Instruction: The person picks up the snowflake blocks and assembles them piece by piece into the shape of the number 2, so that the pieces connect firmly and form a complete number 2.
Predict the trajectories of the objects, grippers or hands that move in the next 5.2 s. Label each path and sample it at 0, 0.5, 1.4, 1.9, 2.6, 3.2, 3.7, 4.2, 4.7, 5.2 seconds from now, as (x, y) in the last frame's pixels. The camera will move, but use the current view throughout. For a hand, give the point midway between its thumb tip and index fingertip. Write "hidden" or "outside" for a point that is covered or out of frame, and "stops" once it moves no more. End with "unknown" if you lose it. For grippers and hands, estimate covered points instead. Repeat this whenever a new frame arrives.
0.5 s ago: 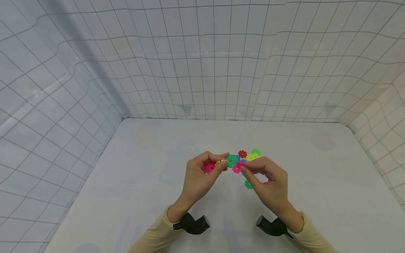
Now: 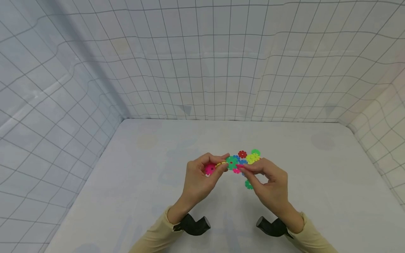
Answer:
linked pink, yellow and green snowflake blocks: (221, 164) (221, 164) (212, 153) (212, 154) (212, 154) (214, 157) (216, 160) (218, 162) (215, 158) (219, 164)
pink snowflake block: (241, 166) (240, 167) (235, 177) stops
left hand: (221, 165) (221, 166) (210, 153) (209, 154) (209, 153) (213, 157) (216, 161) (217, 162) (215, 159) (214, 159)
right hand: (236, 171) (237, 171) (228, 175) (221, 162) (227, 160) (227, 164) (229, 167) (229, 169) (229, 166) (232, 162)

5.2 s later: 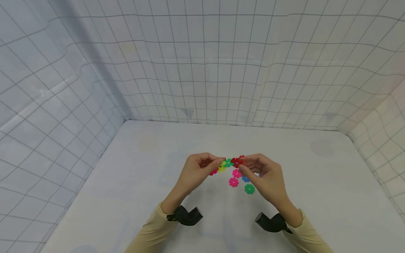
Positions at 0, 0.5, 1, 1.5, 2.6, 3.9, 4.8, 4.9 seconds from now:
linked pink, yellow and green snowflake blocks: (221, 167) (215, 172) (213, 175) (213, 177) (212, 178) (214, 182) (215, 185) (215, 185)
red snowflake block: (237, 162) (229, 168) (227, 166) (227, 167) (226, 170) (229, 174) (231, 177) (231, 177)
purple snowflake block: (264, 175) (264, 175) (264, 175) (262, 176) (239, 174) stops
left hand: (216, 163) (221, 169) (217, 165) (218, 166) (217, 168) (220, 173) stops
right hand: (234, 166) (227, 173) (253, 163) (257, 178) (236, 173) stops

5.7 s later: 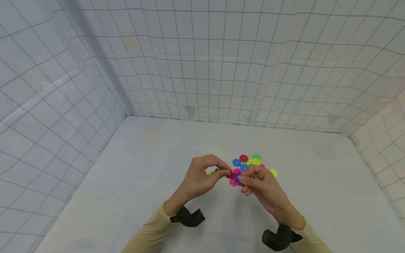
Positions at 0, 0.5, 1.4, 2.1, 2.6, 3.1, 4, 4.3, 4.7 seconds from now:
linked pink, yellow and green snowflake blocks: (213, 174) (212, 172) (264, 129) (270, 128) (266, 128) (260, 130) (252, 136) (250, 137) (252, 140)
red snowflake block: (230, 174) (229, 173) (273, 143) (277, 143) (272, 144) (267, 146) (257, 154) (256, 155) (258, 158)
purple snowflake block: (239, 179) (237, 180) (273, 152) (276, 152) (271, 153) (265, 155) (255, 165) (254, 166) (255, 169)
blue snowflake block: (237, 162) (237, 162) (237, 162) (237, 163) (228, 163) (245, 160) (246, 173) (248, 176) (250, 177)
left hand: (224, 173) (224, 174) (210, 149) (231, 162) (225, 164) (236, 162) (237, 175) (240, 176) (240, 178)
right hand: (236, 178) (231, 176) (268, 153) (273, 152) (267, 153) (262, 156) (252, 165) (252, 167) (252, 171)

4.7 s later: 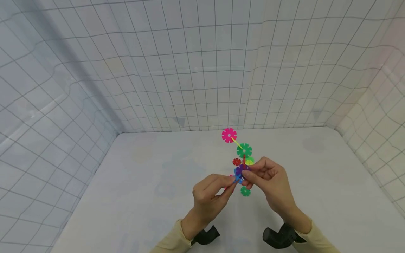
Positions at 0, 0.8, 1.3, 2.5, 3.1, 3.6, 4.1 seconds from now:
pink snowflake block: (229, 188) (229, 188) (229, 188) (229, 188) (228, 189) (228, 179) (237, 185)
red snowflake block: (244, 160) (244, 158) (252, 153) (253, 151) (252, 151) (247, 151) (246, 154)
purple snowflake block: (243, 171) (244, 168) (255, 162) (255, 160) (253, 159) (249, 160) (247, 164)
blue snowflake block: (237, 179) (240, 178) (258, 172) (256, 169) (254, 168) (248, 169) (242, 172)
left hand: (230, 182) (233, 184) (227, 181) (221, 185) (221, 188) (220, 181) (230, 188)
right hand: (241, 173) (241, 170) (252, 159) (253, 156) (252, 156) (246, 159) (244, 163)

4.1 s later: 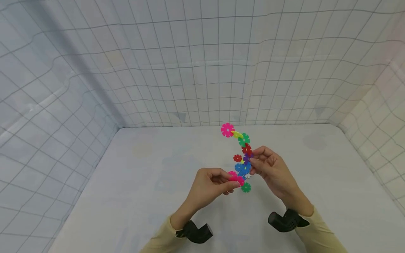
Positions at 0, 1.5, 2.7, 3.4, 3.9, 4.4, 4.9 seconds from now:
linked pink, yellow and green snowflake blocks: (237, 135) (237, 136) (217, 133) (226, 127) (230, 123) (234, 127) (227, 130)
pink snowflake block: (237, 181) (231, 176) (229, 171) (246, 158) (251, 155) (262, 160) (256, 163)
red snowflake block: (247, 150) (245, 152) (231, 143) (242, 133) (246, 130) (248, 135) (245, 136)
purple snowflake block: (248, 160) (245, 163) (236, 152) (248, 139) (252, 136) (254, 142) (252, 143)
blue snowflake block: (243, 168) (239, 170) (233, 162) (248, 149) (252, 146) (259, 150) (255, 152)
pink snowflake block: (232, 174) (232, 174) (232, 174) (232, 174) (231, 175) (229, 176) (225, 180)
left hand: (230, 184) (225, 178) (221, 172) (226, 173) (228, 175) (226, 176) (222, 177)
right hand: (244, 159) (242, 165) (228, 174) (242, 160) (247, 156) (258, 160) (253, 161)

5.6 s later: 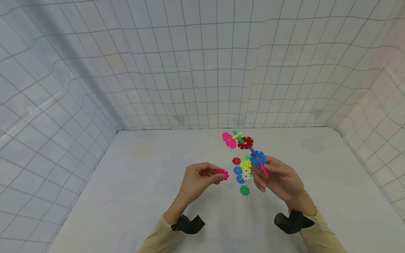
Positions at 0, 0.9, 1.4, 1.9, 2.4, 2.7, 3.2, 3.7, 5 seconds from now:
linked pink, yellow and green snowflake blocks: (237, 136) (219, 137) (219, 137) (215, 139) (215, 140) (215, 140) (224, 131) (232, 126) (241, 123)
pink snowflake block: (263, 169) (246, 169) (240, 170) (240, 172) (240, 173) (238, 173) (249, 156) (255, 154) (261, 154)
red snowflake block: (246, 143) (236, 141) (234, 143) (232, 145) (232, 146) (231, 146) (239, 134) (249, 129) (256, 128)
purple snowflake block: (252, 150) (245, 148) (241, 150) (240, 151) (240, 152) (239, 152) (247, 139) (256, 135) (261, 133)
blue snowflake block: (258, 159) (246, 158) (241, 160) (240, 162) (240, 163) (239, 163) (248, 147) (256, 145) (262, 143)
pink snowflake block: (223, 175) (232, 177) (231, 178) (233, 180) (233, 181) (232, 181) (243, 164) (251, 162) (256, 163)
green snowflake block: (244, 190) (244, 190) (244, 190) (244, 190) (244, 190) (244, 190) (244, 190) (244, 190) (239, 179)
left hand: (217, 174) (226, 179) (225, 180) (227, 182) (226, 183) (226, 181) (234, 181) (239, 190) (231, 181)
right hand: (257, 168) (243, 170) (237, 172) (236, 175) (235, 178) (234, 177) (244, 161) (251, 156) (255, 155)

